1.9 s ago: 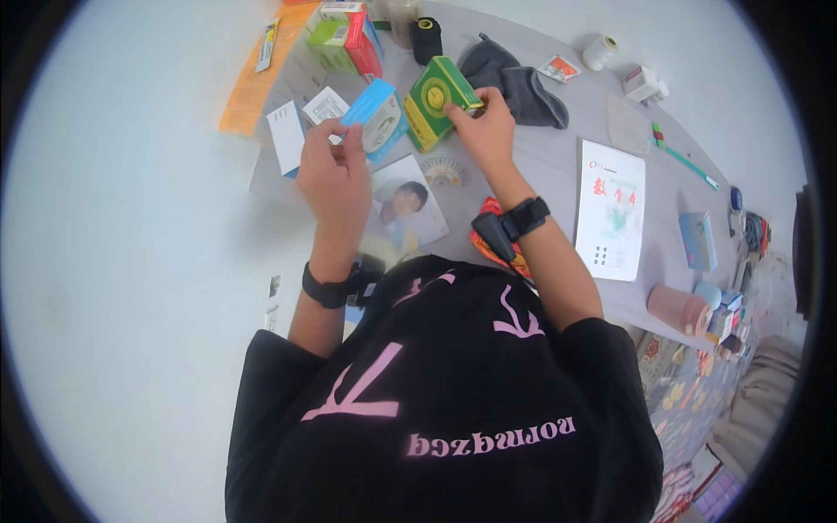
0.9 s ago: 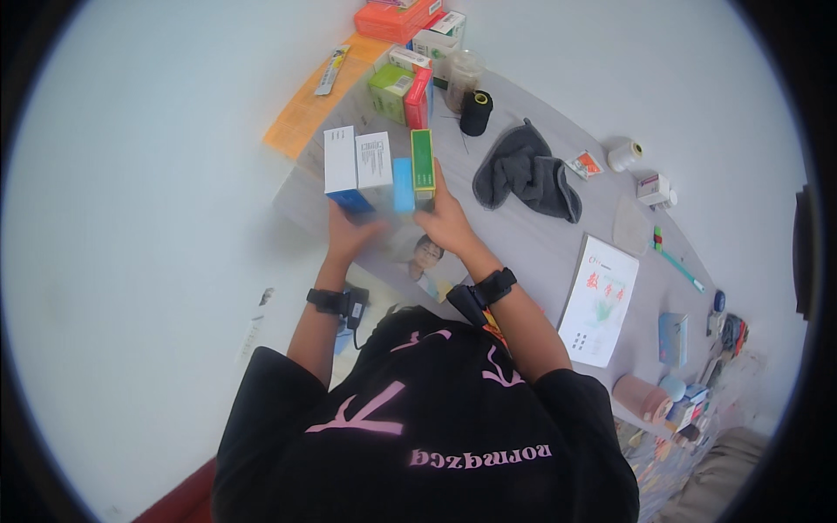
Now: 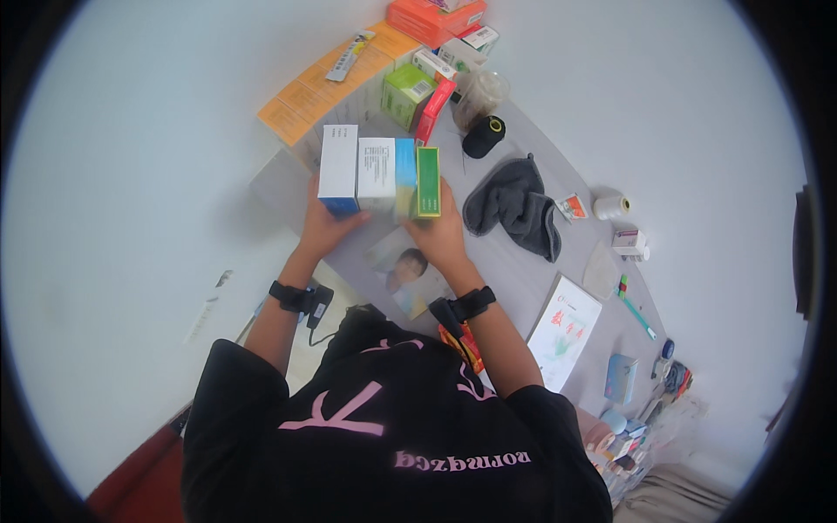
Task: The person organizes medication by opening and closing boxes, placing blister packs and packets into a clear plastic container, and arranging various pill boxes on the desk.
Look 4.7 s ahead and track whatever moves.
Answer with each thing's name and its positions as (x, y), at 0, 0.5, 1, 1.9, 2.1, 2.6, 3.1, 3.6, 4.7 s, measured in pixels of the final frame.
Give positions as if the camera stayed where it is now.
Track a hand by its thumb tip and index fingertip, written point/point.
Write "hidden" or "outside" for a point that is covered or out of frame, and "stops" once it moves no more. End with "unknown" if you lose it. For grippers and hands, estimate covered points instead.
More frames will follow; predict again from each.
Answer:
red and blue medicine box: (435, 110) (435, 110) (436, 116) (510, 139) (508, 151) (509, 166) (505, 254) (565, 326) (443, 298)
left hand: (365, 219)/(342, 176) (352, 226)/(331, 188) (345, 221)/(333, 191) (343, 219)/(330, 193) (343, 217)/(331, 191) (344, 215)/(332, 191) (334, 206)/(321, 191) (329, 202)/(320, 182) (418, 314)/(428, 276)
right hand: (404, 220)/(431, 174) (445, 228)/(455, 179) (464, 137)/(451, 93) (562, 139)/(553, 140) (557, 152)/(549, 150) (559, 194)/(545, 172) (515, 297)/(512, 264) (534, 332)/(555, 311) (445, 342)/(446, 308)

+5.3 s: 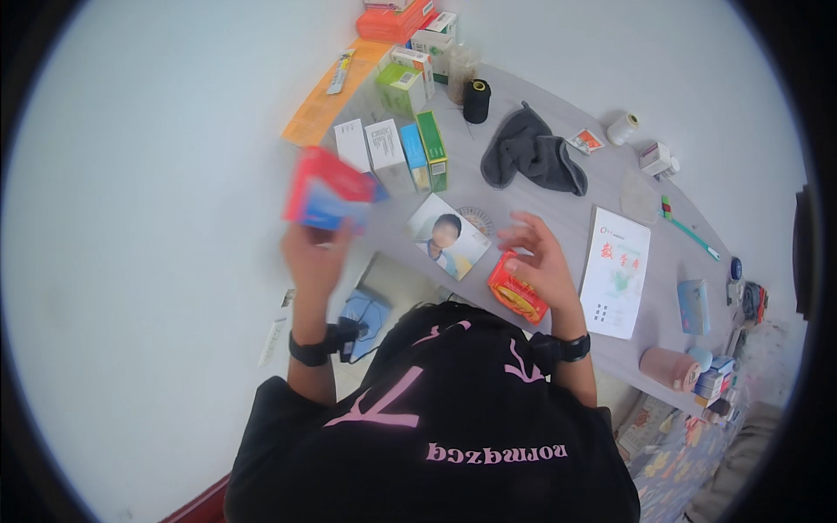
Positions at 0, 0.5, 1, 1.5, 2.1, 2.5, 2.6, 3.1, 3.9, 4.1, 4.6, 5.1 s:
large white and blue medicine box: (353, 146) (353, 146) (366, 157) (440, 162) (493, 150) (557, 186) (578, 209) (682, 434) (733, 397) (745, 357) (738, 322) (725, 324)
white medicine box with black print: (388, 156) (388, 156) (397, 154) (472, 173) (524, 175) (585, 229) (603, 255) (670, 448) (729, 413) (744, 370) (742, 330) (731, 333)
light blue medicine box: (415, 154) (415, 154) (422, 155) (495, 182) (546, 195) (601, 263) (615, 289) (663, 458) (726, 429) (743, 385) (745, 340) (736, 341)
green medicine box with yellow edges: (433, 149) (433, 149) (440, 145) (515, 179) (566, 197) (619, 276) (630, 304) (667, 461) (728, 435) (747, 389) (750, 340) (741, 341)
red and blue medicine box: (331, 192) (498, 191) (455, 142) (535, 185) (594, 215) (650, 308) (658, 339) (671, 484) (726, 443) (747, 397) (752, 347) (743, 347)
left hand: (349, 219)/(334, 208) (442, 242)/(436, 202) (397, 208)/(372, 167) (439, 226)/(426, 176) (484, 212)/(475, 165) (514, 242)/(513, 174) (521, 254)/(528, 186) (613, 399)/(650, 370) (697, 414)/(712, 395) (709, 374)/(728, 347) (715, 341)/(725, 305) (703, 340)/(709, 306)
right hand: (503, 263)/(509, 224) (489, 225)/(510, 168) (448, 190)/(452, 131) (497, 222)/(538, 166) (544, 232)/(603, 198) (602, 308)/(676, 285) (616, 334)/(689, 318) (651, 479)/(696, 465) (705, 437)/(731, 420) (723, 398)/(745, 379) (730, 355)/(748, 329) (725, 356)/(738, 330)

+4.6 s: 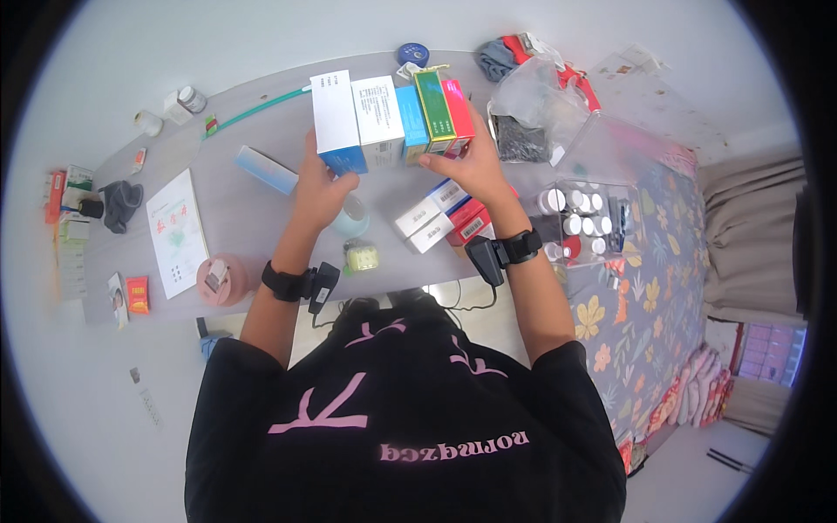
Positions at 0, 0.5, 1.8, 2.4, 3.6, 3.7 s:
large white and blue medicine box: (337, 123) (352, 141) (362, 156) stops
white medicine box with black print: (378, 119) (390, 137) (396, 149) stops
light blue medicine box: (412, 122) (419, 135) (424, 148) stops
green medicine box with yellow edges: (435, 110) (437, 126) (442, 138) stops
red and blue medicine box: (458, 112) (455, 127) (461, 137) stops
pale blue rounded container: (351, 217) (351, 217) (351, 217) (338, 222) (300, 382) (297, 390)
left hand: (351, 176)/(330, 123) (351, 186)/(336, 143) (364, 224)/(336, 172) (348, 240)/(325, 204) (319, 389)/(280, 365) (317, 396)/(278, 373)
right hand: (422, 162)/(447, 99) (428, 168)/(447, 115) (434, 177)/(462, 124) (468, 182)/(495, 140) (465, 255)/(470, 228) (469, 258)/(475, 233)

